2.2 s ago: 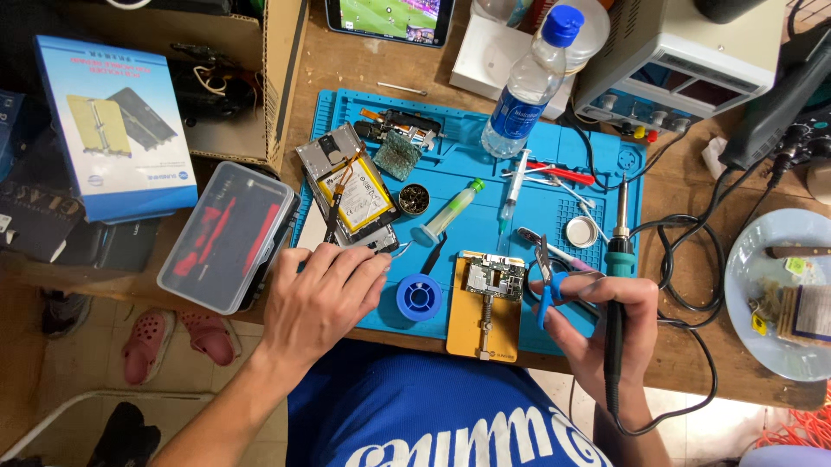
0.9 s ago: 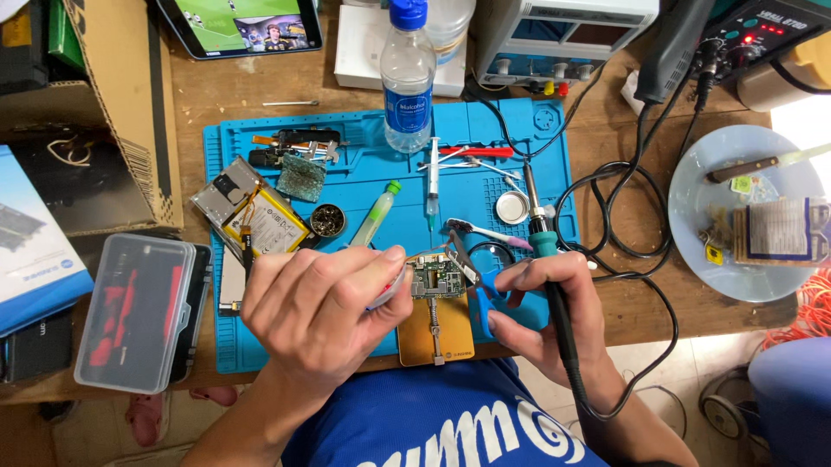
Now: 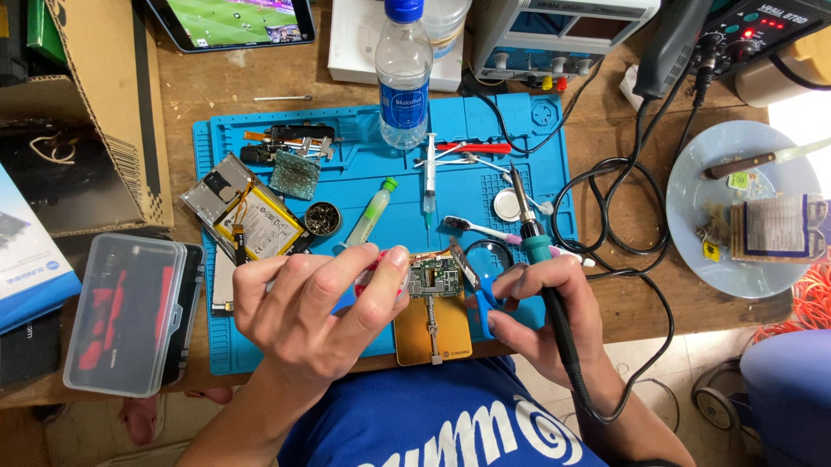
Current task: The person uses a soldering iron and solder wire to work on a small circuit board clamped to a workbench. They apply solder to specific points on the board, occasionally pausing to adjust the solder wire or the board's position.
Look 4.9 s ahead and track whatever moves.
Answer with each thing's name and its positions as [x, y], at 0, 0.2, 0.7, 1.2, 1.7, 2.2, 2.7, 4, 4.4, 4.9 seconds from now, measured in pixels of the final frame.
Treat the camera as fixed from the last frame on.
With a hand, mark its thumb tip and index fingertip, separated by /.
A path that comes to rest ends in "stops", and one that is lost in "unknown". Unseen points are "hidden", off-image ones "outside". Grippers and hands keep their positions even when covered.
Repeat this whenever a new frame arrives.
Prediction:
soldering iron with teal and black handle: [539, 256] [540, 255] [580, 206] [569, 197] [573, 196] [582, 194] [549, 265] [543, 313] [517, 314] [516, 318]
blue-handled scissors: [475, 285] [482, 276] [510, 203] [507, 196] [508, 202] [511, 211] [506, 208] stops
pink-labelled spool of copper solder wick: [377, 282] [374, 283] [389, 312] [401, 336] [390, 332] [377, 326] [396, 344] [418, 306] [419, 306] [423, 298]
left hand: [409, 284]/[404, 256] [405, 284]/[401, 257] [396, 275]/[395, 271] [415, 322]/[416, 312] [401, 320]/[407, 308] [393, 296]/[395, 296] [401, 313]/[415, 318] [433, 286]/[428, 280] [430, 290]/[430, 281] [431, 281]/[434, 279]
right hand: [492, 320]/[523, 293] [495, 316]/[524, 291] [527, 231]/[545, 218] [531, 218]/[533, 191] [541, 216]/[539, 184] [531, 216]/[548, 186] [483, 319]/[507, 293] [541, 340]/[558, 306] [525, 331]/[536, 312] [523, 334]/[532, 318]

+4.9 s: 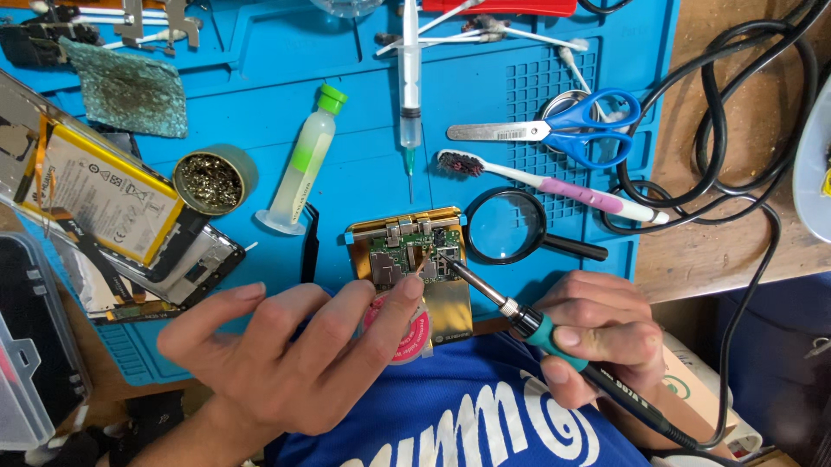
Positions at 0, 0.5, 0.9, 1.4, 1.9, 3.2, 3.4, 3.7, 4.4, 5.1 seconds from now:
soldering iron with teal and black handle: [543, 333] [537, 332] [532, 332] [532, 333] [524, 330] [523, 330] [524, 331] [543, 333] [522, 331] [527, 333]
left hand: [409, 292]/[413, 292] [417, 289]/[405, 293] [410, 285]/[403, 292] [408, 280]/[396, 294] [410, 279]/[397, 296] [403, 279]/[400, 293] [399, 280]/[401, 292] [399, 279]/[400, 290] [404, 279]/[402, 289] [401, 279]/[395, 290]
right hand: [552, 363]/[568, 338] [547, 360]/[560, 337] [541, 361]/[550, 337] [542, 361]/[550, 340] [531, 358]/[547, 336] [530, 356]/[548, 336] [531, 358]/[546, 339] [551, 358]/[564, 338] [528, 357]/[547, 337] [534, 354]/[546, 338]

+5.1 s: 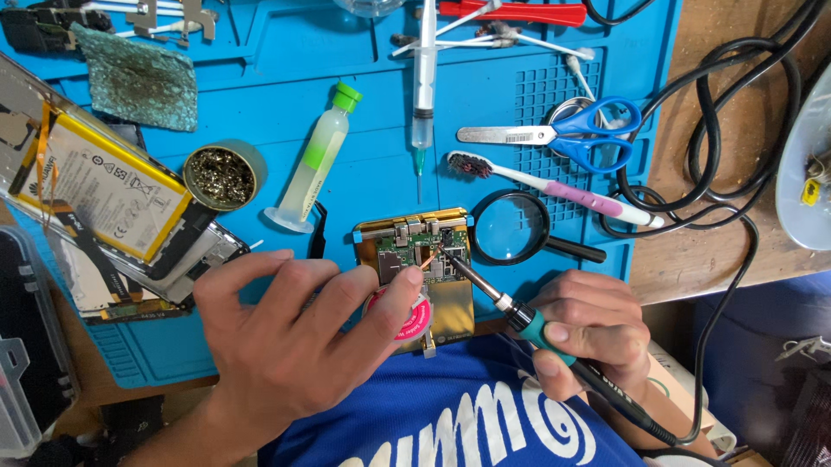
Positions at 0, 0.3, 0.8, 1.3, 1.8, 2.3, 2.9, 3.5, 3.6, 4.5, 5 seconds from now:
soldering iron with teal and black handle: [535, 330] [528, 327] [544, 333] [552, 349] [557, 350] [567, 342] [558, 355] [558, 357] [559, 357] [566, 356] [568, 356]
pink-labelled spool of copper solder wick: [399, 313] [398, 315] [395, 319] [397, 325] [393, 319] [281, 357] hidden hidden hidden hidden hidden
left hand: [414, 276]/[409, 286] [414, 281]/[413, 288] [414, 280]/[410, 283] [408, 288]/[403, 290] [405, 295]/[399, 288] [298, 333]/[288, 317] unknown
right hand: [542, 350]/[553, 335] [538, 352]/[553, 334] [558, 358]/[569, 336] [565, 380]/[581, 354] [569, 389]/[578, 353] [574, 383]/[575, 352] [569, 385]/[572, 357] [569, 386]/[569, 358] [571, 388]/[569, 359] [575, 391]/[578, 359] [577, 392]/[579, 363]

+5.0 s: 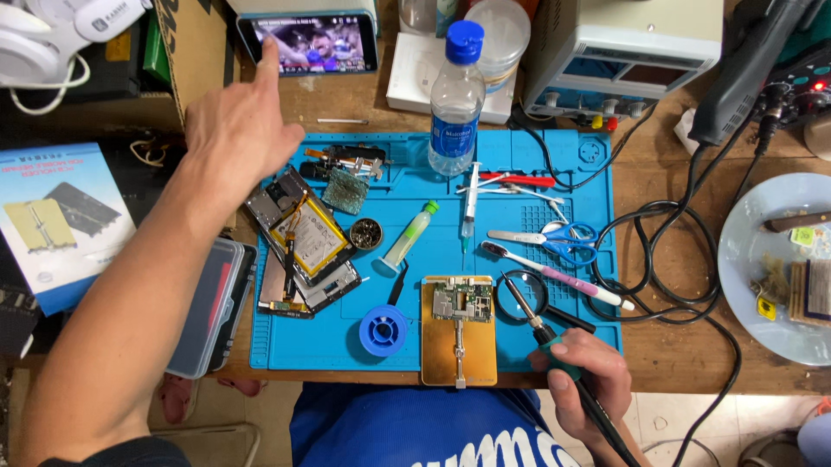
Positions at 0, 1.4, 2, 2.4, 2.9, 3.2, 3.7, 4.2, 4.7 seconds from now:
soldering iron with teal and black handle: [552, 346] [563, 302] [536, 281] [546, 281] [556, 285] [597, 297] [581, 300] [577, 339] [575, 331]
pink-labelled spool of copper solder wick: hidden [395, 336] [422, 355] hidden hidden hidden hidden hidden hidden
left hand: [299, 125]/[265, 37] [417, 333]/[399, 348] [451, 376]/[432, 383] [461, 357]/[453, 364] [455, 335]/[459, 321] [461, 317]/[462, 310] [453, 288]/[460, 293] [453, 280]/[458, 292] [447, 285]/[454, 292]
right hand: [559, 374]/[560, 353] [562, 357]/[560, 322] [482, 346]/[524, 314] [486, 331]/[531, 316] [494, 328]/[542, 322] [612, 363]/[582, 311] [589, 342]/[602, 303] [593, 362]/[611, 345] [589, 357]/[600, 338]

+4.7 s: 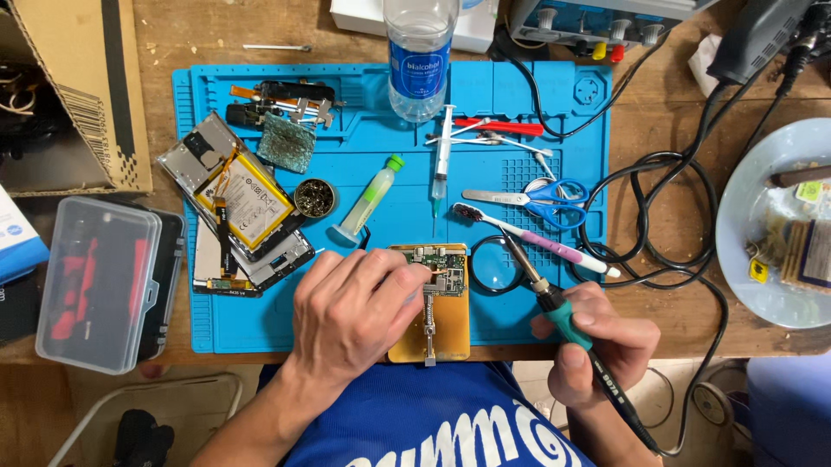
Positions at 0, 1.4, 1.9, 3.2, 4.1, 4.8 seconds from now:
soldering iron with teal and black handle: [560, 315] [560, 309] [558, 312] [523, 333] [515, 328] [509, 326]
pink-labelled spool of copper solder wick: hidden hidden [400, 284] [417, 273] [418, 278] [419, 281]
left hand: [412, 263]/[420, 274] [420, 266]/[428, 270] [426, 271]/[425, 263] [434, 265]/[429, 266] [438, 270]/[431, 265] [438, 271]/[429, 269]
right hand: [574, 346]/[588, 323] [550, 332]/[586, 319] [553, 335]/[584, 319] [528, 355]/[542, 337] [521, 346]/[534, 333] [514, 346]/[529, 333]

